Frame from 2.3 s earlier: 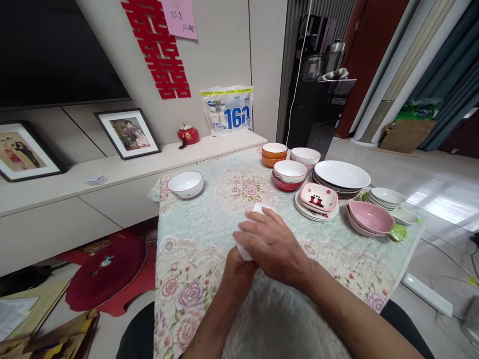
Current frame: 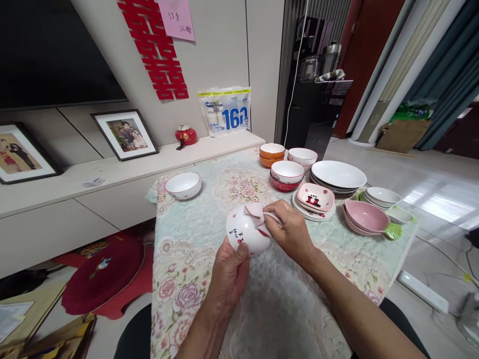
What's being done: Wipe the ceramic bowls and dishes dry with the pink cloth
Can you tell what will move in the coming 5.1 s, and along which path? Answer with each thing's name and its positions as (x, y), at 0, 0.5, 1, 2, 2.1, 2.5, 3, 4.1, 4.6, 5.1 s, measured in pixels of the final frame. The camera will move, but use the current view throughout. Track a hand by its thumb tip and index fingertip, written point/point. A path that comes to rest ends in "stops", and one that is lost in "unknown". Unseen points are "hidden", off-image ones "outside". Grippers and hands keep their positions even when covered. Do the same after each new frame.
white bowl with red rim: (248, 229) (243, 222) (257, 230) (265, 225) (262, 224) (252, 227) (264, 237) (249, 229) (245, 226) (242, 225)
pink cloth: (257, 215) (275, 211) (256, 226) (262, 224) (260, 222) (248, 225) (262, 231) (249, 238) (239, 236) (235, 235)
left hand: (249, 238)/(247, 215) (250, 247)/(253, 243) (259, 254)/(267, 258) (247, 234)/(248, 228) (246, 233)/(254, 229) (240, 233)/(246, 226) (250, 236)/(255, 222) (233, 230)/(244, 227) (229, 232)/(232, 224) (230, 232)/(228, 222)
right hand: (268, 216)/(262, 216) (284, 201)/(281, 200) (264, 218)/(258, 205) (269, 249)/(266, 252) (267, 247)/(263, 251) (253, 243)/(252, 249) (271, 219)/(268, 221) (262, 250)/(250, 255) (248, 256)/(242, 259) (245, 257)/(239, 260)

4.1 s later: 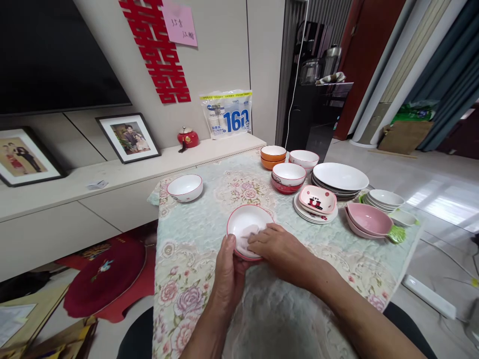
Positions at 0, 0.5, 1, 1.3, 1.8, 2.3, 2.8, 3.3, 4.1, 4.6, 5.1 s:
white bowl with red rim: (250, 231) (246, 229) (243, 227) (244, 226) (245, 227) (243, 227) (252, 232) (261, 238) (267, 251) (269, 252) (261, 240)
pink cloth: (251, 240) (241, 239) (236, 237) (242, 237) (244, 236) (246, 236) (263, 250) (253, 242) (262, 205) (261, 217) (273, 227)
left hand: (235, 233)/(246, 229) (231, 234)/(233, 227) (231, 235)/(230, 224) (234, 235)/(231, 223) (235, 234)/(233, 225) (231, 234)/(228, 223) (240, 236)/(242, 220) (248, 238)/(250, 225) (258, 245)/(254, 227) (270, 258)/(258, 225) (268, 257)/(243, 221)
right hand: (264, 253)/(252, 258) (249, 259)/(243, 262) (247, 260)/(240, 263) (254, 251)/(252, 259) (256, 251)/(253, 259) (258, 250)/(253, 259) (262, 238)/(259, 247) (261, 251)/(255, 253) (279, 222)/(262, 215) (268, 221)/(259, 218) (271, 220)/(265, 218)

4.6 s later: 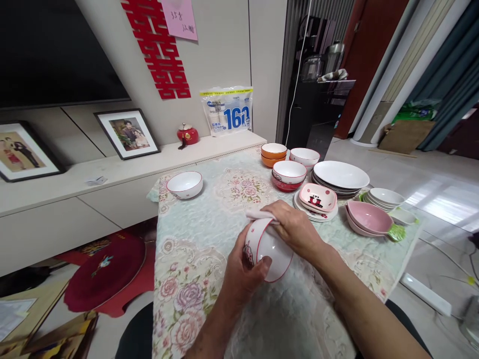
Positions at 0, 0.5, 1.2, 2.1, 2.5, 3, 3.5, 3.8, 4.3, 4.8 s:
white bowl with red rim: (269, 249) (261, 237) (256, 236) (257, 235) (259, 239) (249, 233) (263, 239) (263, 235) (258, 237) (240, 227)
pink cloth: (261, 214) (273, 225) (271, 246) (271, 245) (262, 211) (273, 230) (258, 238) (254, 245) (258, 240) (270, 274)
left hand: (270, 255)/(258, 223) (268, 253)/(243, 218) (264, 254)/(241, 222) (264, 252)/(240, 219) (269, 253)/(247, 221) (239, 230)/(239, 219) (251, 239)/(254, 221) (245, 239)/(249, 222) (256, 244)/(245, 220) (223, 228)/(225, 217)
right hand: (268, 218)/(260, 216) (271, 217)/(265, 216) (264, 223)/(259, 228) (263, 226)/(258, 229) (276, 222)/(263, 211) (269, 217)/(270, 224) (260, 227)/(260, 228) (252, 245)/(245, 250) (262, 238)/(256, 235) (257, 261)/(270, 270)

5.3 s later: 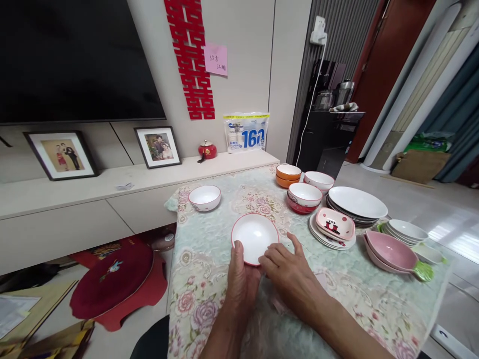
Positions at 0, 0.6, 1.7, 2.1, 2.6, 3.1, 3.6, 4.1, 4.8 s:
white bowl with red rim: (255, 239) (266, 196) (271, 188) stops
white bowl with red rim: (205, 197) (205, 197) (203, 197) (212, 198) (257, 226) (266, 233) (275, 244) (285, 254) (283, 255)
pink cloth: (293, 295) (286, 290) (286, 290) (286, 290) (286, 290) (286, 292) (334, 253) (288, 238) (289, 264)
left hand: (239, 239)/(251, 232) (253, 243)/(254, 239) (258, 243)/(261, 238) (255, 242)/(259, 238) (243, 232)/(243, 227) (259, 234)/(255, 228) (268, 247)/(261, 229) (283, 255)/(269, 231) (281, 254)/(266, 231)
right hand: (269, 264)/(264, 268) (271, 204)/(269, 206) (216, 203)/(211, 203) (216, 207)/(216, 209) (270, 241)/(265, 250) (297, 307)/(287, 302) (320, 248)/(309, 238) (296, 248)/(291, 245) (287, 260)/(287, 267)

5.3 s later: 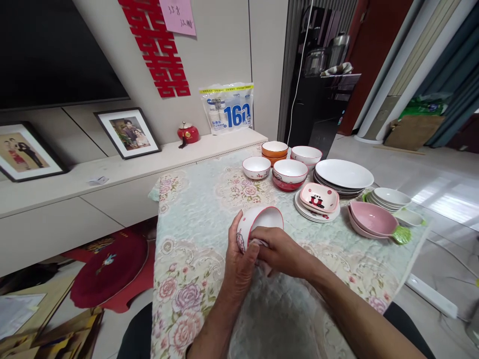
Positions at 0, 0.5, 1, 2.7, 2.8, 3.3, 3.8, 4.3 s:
white bowl with red rim: (260, 230) (253, 231) (251, 227) (248, 224) (248, 225) (250, 220) (249, 221) (252, 228)
pink cloth: (264, 259) (256, 239) (256, 273) hidden (244, 250) (247, 247) (250, 245) (249, 249)
left hand: (257, 239)/(240, 212) (246, 231)/(232, 213) (239, 229)/(229, 213) (235, 230)/(231, 218) (234, 229)/(232, 219) (245, 232)/(233, 215) (241, 231)/(233, 217) (234, 229)/(234, 217)
right hand: (253, 248)/(251, 254) (265, 240)/(261, 244) (249, 260)/(247, 264) (249, 255)/(243, 257) (254, 252)/(248, 256) (251, 246)/(248, 252) (259, 244)/(254, 250) (269, 261)/(251, 260)

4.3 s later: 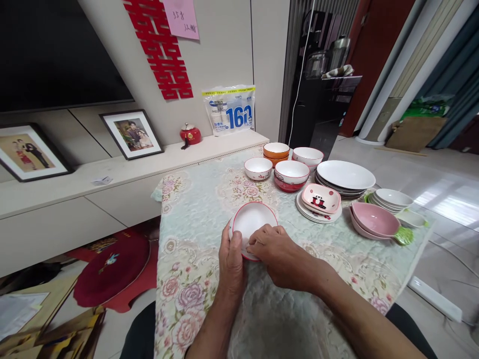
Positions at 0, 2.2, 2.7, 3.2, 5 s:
white bowl with red rim: (254, 228) hidden (268, 241) (270, 238) (256, 238)
pink cloth: (251, 248) (252, 227) (274, 224) (281, 219) hidden
right hand: (272, 261)/(253, 259) (265, 226)/(253, 221) (276, 214)/(273, 214) (282, 213)/(278, 214) unknown

